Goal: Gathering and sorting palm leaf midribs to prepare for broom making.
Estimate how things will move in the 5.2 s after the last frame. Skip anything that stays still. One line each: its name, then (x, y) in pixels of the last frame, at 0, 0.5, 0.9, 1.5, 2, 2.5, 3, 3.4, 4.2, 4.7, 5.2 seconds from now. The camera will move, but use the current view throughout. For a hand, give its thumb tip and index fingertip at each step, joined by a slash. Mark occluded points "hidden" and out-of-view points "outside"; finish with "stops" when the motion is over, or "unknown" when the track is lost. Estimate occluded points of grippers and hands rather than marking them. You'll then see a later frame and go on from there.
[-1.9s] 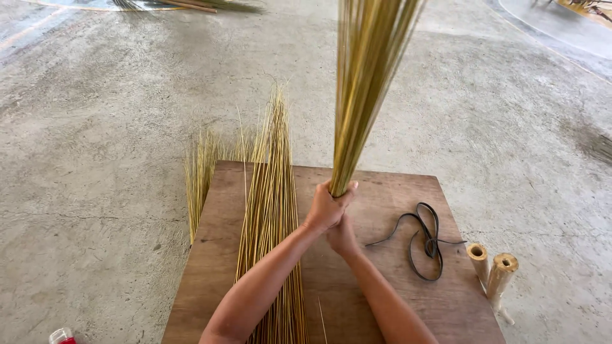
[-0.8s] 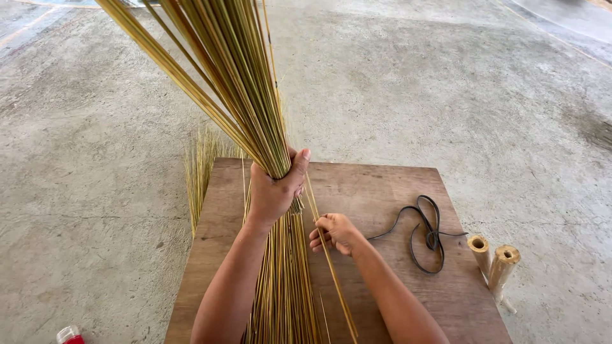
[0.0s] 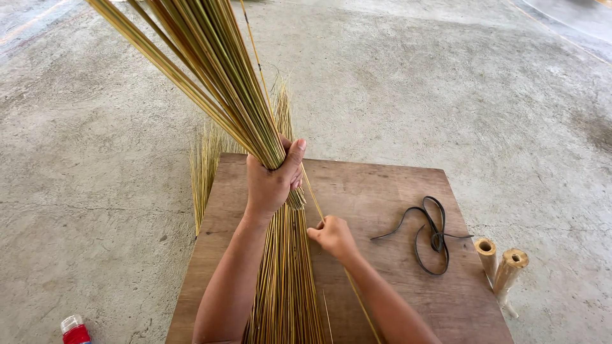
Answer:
large bundle of palm midribs: (232, 88) (232, 90) (234, 89) (241, 89) (265, 84) (320, 94) (361, 98) (399, 95) (407, 98) (358, 106) (364, 93)
small bunch of palm midribs: (330, 234) (326, 237) (333, 230) (332, 233) (350, 211) (375, 176) (414, 110) hidden hidden hidden hidden
left hand: (300, 143)/(296, 161) (300, 144)/(297, 161) (301, 143)/(298, 161) (304, 144)/(302, 161) (317, 148)/(312, 169) (338, 165)/(336, 182) (370, 190)/(366, 192) (377, 207)/(368, 202) (360, 227)/(364, 195) (370, 203)/(369, 198) (366, 190)/(355, 203)
right hand: (307, 228)/(319, 232) (308, 233)/(318, 236) (323, 219)/(325, 226) (321, 234)/(331, 235) (346, 201)/(343, 205) (377, 165)/(368, 171) (403, 123)/(389, 133) (350, 147)/(355, 146) (342, 186)/(345, 191) (332, 217)/(342, 197) (324, 222)/(332, 204)

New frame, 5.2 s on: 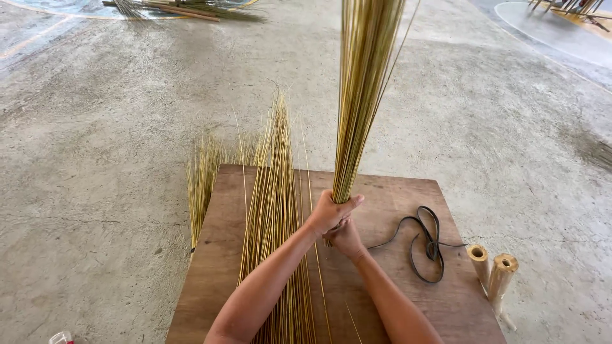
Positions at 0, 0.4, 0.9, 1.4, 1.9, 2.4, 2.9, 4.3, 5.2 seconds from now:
large bundle of palm midribs: (359, 105) (301, 105) (279, 109) (294, 109) (297, 108) (305, 110) (314, 109) (348, 108) (374, 113)
small bunch of palm midribs: hidden hidden hidden (337, 247) (346, 239) (337, 243) (319, 251) (407, 139) hidden
left hand: (361, 199)/(351, 212) (321, 167)/(313, 188) (310, 161)/(297, 188) (315, 162)/(303, 187) (316, 166)/(310, 184) (316, 169)/(310, 187) (316, 168)/(313, 179) (353, 187)/(356, 191) (366, 199)/(351, 168)
right hand: (320, 231)/(329, 213) (312, 249)/(332, 257) (306, 253)/(323, 265) (328, 246)/(339, 238) (332, 234)/(336, 242) (324, 235)/(328, 243) (309, 252)/(318, 254) (400, 143)/(388, 169) (324, 201)/(324, 197)

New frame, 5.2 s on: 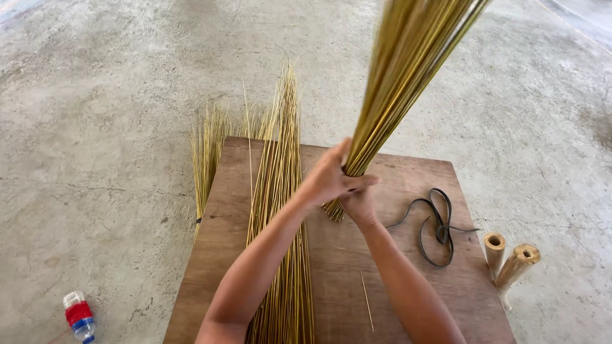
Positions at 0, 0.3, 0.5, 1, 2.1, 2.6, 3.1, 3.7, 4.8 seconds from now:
large bundle of palm midribs: (394, 96) (415, 98) (415, 99) (325, 90) (281, 84) (274, 84) (280, 81) (348, 82) (433, 89)
small bunch of palm midribs: hidden hidden hidden hidden (342, 220) (326, 233) (345, 219) (398, 163) hidden
left hand: (379, 186)/(365, 153) (384, 191)/(374, 193) (383, 191)/(372, 191) (346, 153)/(335, 172) (322, 139)/(315, 164) (319, 136)/(313, 156) (321, 134)/(314, 158) (355, 156)/(356, 164) (375, 210)/(360, 155)
right hand: (334, 186)/(335, 181) (329, 204)/(333, 195) (329, 204)/(332, 194) (309, 227)/(320, 232) (339, 209)/(336, 210) (311, 235)/(323, 239) (337, 207)/(336, 212) (397, 168)/(383, 188) (359, 175)/(363, 175)

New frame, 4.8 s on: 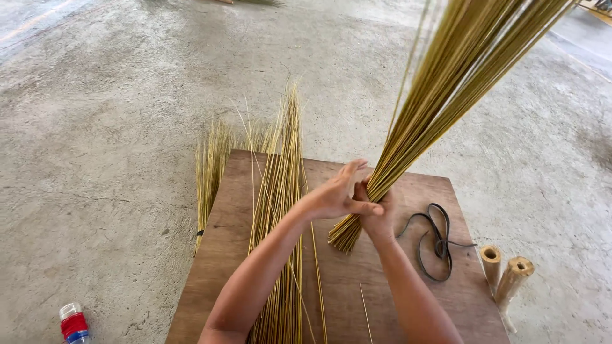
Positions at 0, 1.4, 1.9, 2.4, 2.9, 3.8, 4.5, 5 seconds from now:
large bundle of palm midribs: (435, 105) (197, 103) (210, 99) (318, 97) (325, 96) (343, 96) (398, 107) (461, 108)
small bunch of palm midribs: hidden hidden hidden (322, 232) (332, 236) (346, 225) (430, 126) hidden
left hand: (377, 221)/(363, 166) (283, 150)/(286, 166) (296, 158)/(296, 174) (335, 152)/(331, 168) (334, 154)/(329, 166) (347, 155)/(345, 167) (383, 192)/(376, 183) (376, 188)/(367, 171)
right hand: (362, 186)/(365, 186) (286, 243)/(300, 255) (271, 236)/(281, 233) (309, 234)/(323, 236) (323, 221)/(325, 226) (340, 217)/(341, 220) (416, 139)/(405, 139) (382, 141)/(389, 141)

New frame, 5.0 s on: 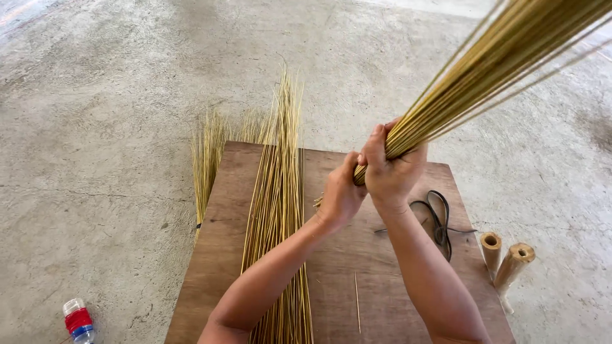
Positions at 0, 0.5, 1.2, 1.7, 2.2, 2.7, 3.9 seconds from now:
large bundle of palm midribs: (459, 91) (425, 89) (408, 92) (433, 98) (388, 96) (303, 90) (285, 88)
small bunch of palm midribs: hidden hidden hidden hidden hidden (316, 237) (349, 218)
left hand: (371, 178)/(362, 161) (351, 222)/(341, 184) (377, 192)/(367, 190) (383, 196)/(376, 191) (363, 176)/(362, 162) (327, 159)/(324, 167) (323, 150)/(312, 172)
right hand: (375, 129)/(383, 129) (354, 159)/(362, 161) (321, 215)/(324, 204) (329, 205)/(335, 190) (315, 216)/(320, 203) (310, 226)/(310, 233) (336, 212)/(340, 223)

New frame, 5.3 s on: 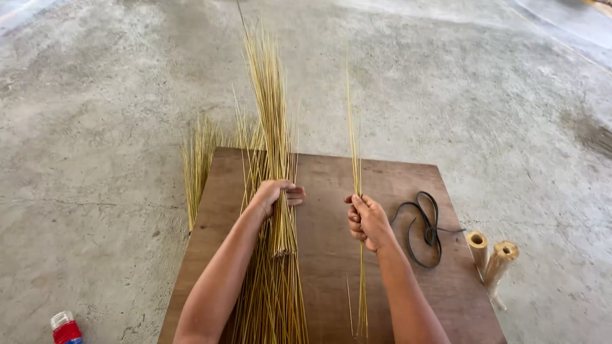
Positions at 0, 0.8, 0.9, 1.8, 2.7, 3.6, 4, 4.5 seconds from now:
large bundle of palm midribs: (277, 153) (329, 105) (348, 101) (400, 97) (381, 103) (299, 108) (258, 104) (249, 102)
small bunch of palm midribs: (358, 196) (400, 145) (406, 141) hidden hidden hidden hidden hidden
small bunch of palm midribs: hidden hidden hidden hidden hidden hidden (284, 240) (321, 222)
left hand: (293, 186)/(298, 191) (346, 165)/(349, 169) (356, 179)/(360, 181) (357, 210)/(357, 196) (359, 185)/(352, 183) (303, 157)/(299, 151) (292, 146)/(290, 163) (286, 142)/(284, 159)
right hand: (355, 198)/(347, 205) (387, 149)/(381, 177) (391, 135)/(385, 168) (338, 163)/(346, 159) (316, 211)/(332, 192) (295, 261)/(314, 238) (280, 244)/(290, 250) (320, 220)/(315, 221)

